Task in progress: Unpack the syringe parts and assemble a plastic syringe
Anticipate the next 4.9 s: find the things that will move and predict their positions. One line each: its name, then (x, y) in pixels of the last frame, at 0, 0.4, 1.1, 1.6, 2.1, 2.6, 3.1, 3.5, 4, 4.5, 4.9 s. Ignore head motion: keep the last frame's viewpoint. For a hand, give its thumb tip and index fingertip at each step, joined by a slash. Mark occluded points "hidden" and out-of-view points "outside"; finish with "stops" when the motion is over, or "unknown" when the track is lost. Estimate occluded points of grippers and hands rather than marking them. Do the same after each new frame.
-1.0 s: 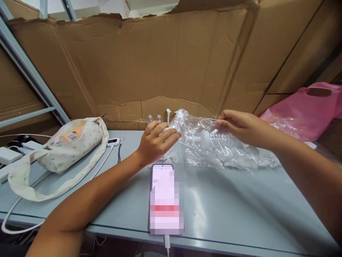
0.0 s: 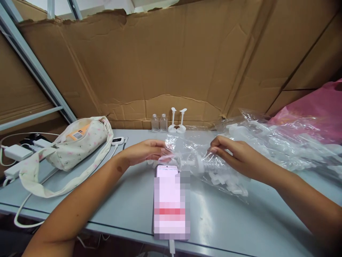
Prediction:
clear plastic bag: (206, 163) (204, 164) (209, 169) (204, 150) (204, 135) (209, 136) (215, 135) (220, 133) (227, 129) (232, 128) (231, 128)
clear syringe with white plunger: (206, 163) (204, 162) (208, 169) (203, 148) (207, 135) (192, 144) (182, 147) (177, 134) (148, 137) (151, 143) (154, 144)
bunch of small white nozzles: (227, 181) (221, 181) (229, 185) (216, 160) (223, 139) (228, 133) (229, 132) (237, 129) (244, 129) (250, 127) (248, 128)
small white cone nozzle: hidden hidden hidden hidden hidden hidden hidden hidden (138, 161) (138, 161) (151, 159)
left hand: (168, 150)/(173, 149) (174, 161)/(182, 155) (184, 159)/(195, 158) (173, 145)/(184, 132) (171, 145)/(177, 126) (172, 154)/(170, 151) (170, 161)/(171, 155) (163, 144)/(165, 140) (138, 140)/(141, 137) (143, 156)/(142, 150) (146, 157)/(149, 156)
right hand: (210, 149)/(213, 154) (210, 153)/(211, 158) (210, 154)/(213, 157) (220, 138)/(219, 124) (220, 143)/(203, 144) (217, 136)/(211, 132) (225, 131)/(219, 122) (231, 127)/(227, 119) (234, 127)/(233, 118) (235, 127)/(232, 118) (237, 128)/(231, 119)

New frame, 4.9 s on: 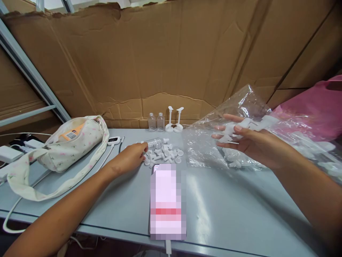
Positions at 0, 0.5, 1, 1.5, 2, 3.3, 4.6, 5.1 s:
clear plastic bag: (227, 127) (217, 115) (216, 110) (224, 103) (260, 84) (201, 193) (195, 213) (204, 195)
bunch of small white nozzles: (243, 126) (227, 111) (174, 154) stops
left hand: (142, 157)/(146, 156) (144, 156)/(147, 155) (148, 160)/(150, 155) (149, 156)/(151, 153) (192, 200)/(188, 193) (177, 154)/(170, 158) (181, 169)/(181, 174) (169, 150)/(167, 157)
right hand: (232, 127)/(226, 117) (209, 117)/(204, 109) (209, 116)/(203, 108) (217, 111)/(210, 103) (245, 96)/(237, 89) (205, 148)/(196, 153) (186, 173)/(190, 179) (204, 149)/(205, 157)

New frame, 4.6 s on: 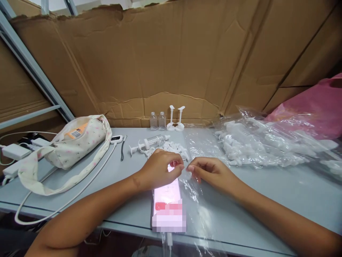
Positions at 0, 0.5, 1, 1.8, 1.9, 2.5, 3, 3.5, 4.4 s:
clear plastic bag: (195, 207) (203, 190) (202, 186) (191, 152) (193, 148) (185, 147) (189, 152) (186, 151) (187, 145)
left hand: (182, 165)/(182, 171) (170, 148)/(168, 154) (178, 156)/(176, 164) (173, 148)/(170, 153) (177, 154)/(174, 153) (171, 143)/(167, 130) (187, 164)/(189, 152) (178, 154)/(180, 144) (187, 163)/(182, 136)
right hand: (187, 169)/(191, 175) (204, 146)/(205, 154) (215, 137)/(208, 139) (208, 144)/(207, 148) (210, 142)/(210, 146) (199, 163)/(189, 150) (201, 152)/(195, 154) (199, 156)/(195, 143) (200, 160)/(205, 130)

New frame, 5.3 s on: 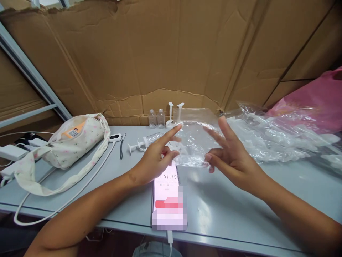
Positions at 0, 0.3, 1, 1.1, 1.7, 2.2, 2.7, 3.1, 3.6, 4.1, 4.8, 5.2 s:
clear plastic bag: (195, 138) (203, 121) (204, 142) (203, 142) (196, 147) stops
clear syringe with white plunger: (150, 141) (150, 141) (153, 140) (153, 140) (163, 133) (187, 127) (199, 132) (201, 133) (197, 133) (197, 132) (198, 136) (199, 137)
left hand: (177, 152)/(179, 126) (167, 143)/(172, 122) (153, 144)/(154, 134) (152, 145)/(153, 135) (155, 139)/(164, 126) (173, 144)/(186, 133) (180, 146)/(170, 139) (174, 133)/(164, 149) (174, 136)/(171, 129) (175, 135)/(168, 141) (171, 142)/(171, 138) (174, 141)/(170, 142)
right hand: (207, 157)/(224, 115) (217, 146)/(222, 115) (216, 147)/(210, 131) (216, 145)/(208, 132) (191, 136)/(186, 122) (187, 135)/(185, 123) (204, 132)/(204, 136) (203, 141)/(207, 141) (196, 142)/(200, 130) (198, 143)/(201, 132) (197, 148)/(201, 131) (198, 149)/(204, 131)

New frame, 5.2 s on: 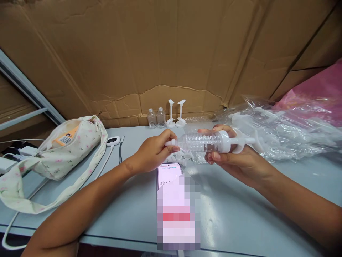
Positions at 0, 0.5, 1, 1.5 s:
clear syringe with white plunger: (211, 142) (213, 139) (215, 135) (215, 134)
left hand: (179, 146)/(174, 146) (181, 139)/(176, 140) (177, 136)/(169, 151) (178, 150)/(178, 136)
right hand: (211, 156)/(216, 134) (214, 153)/(219, 132) (218, 146)/(223, 127) (220, 142)/(219, 127)

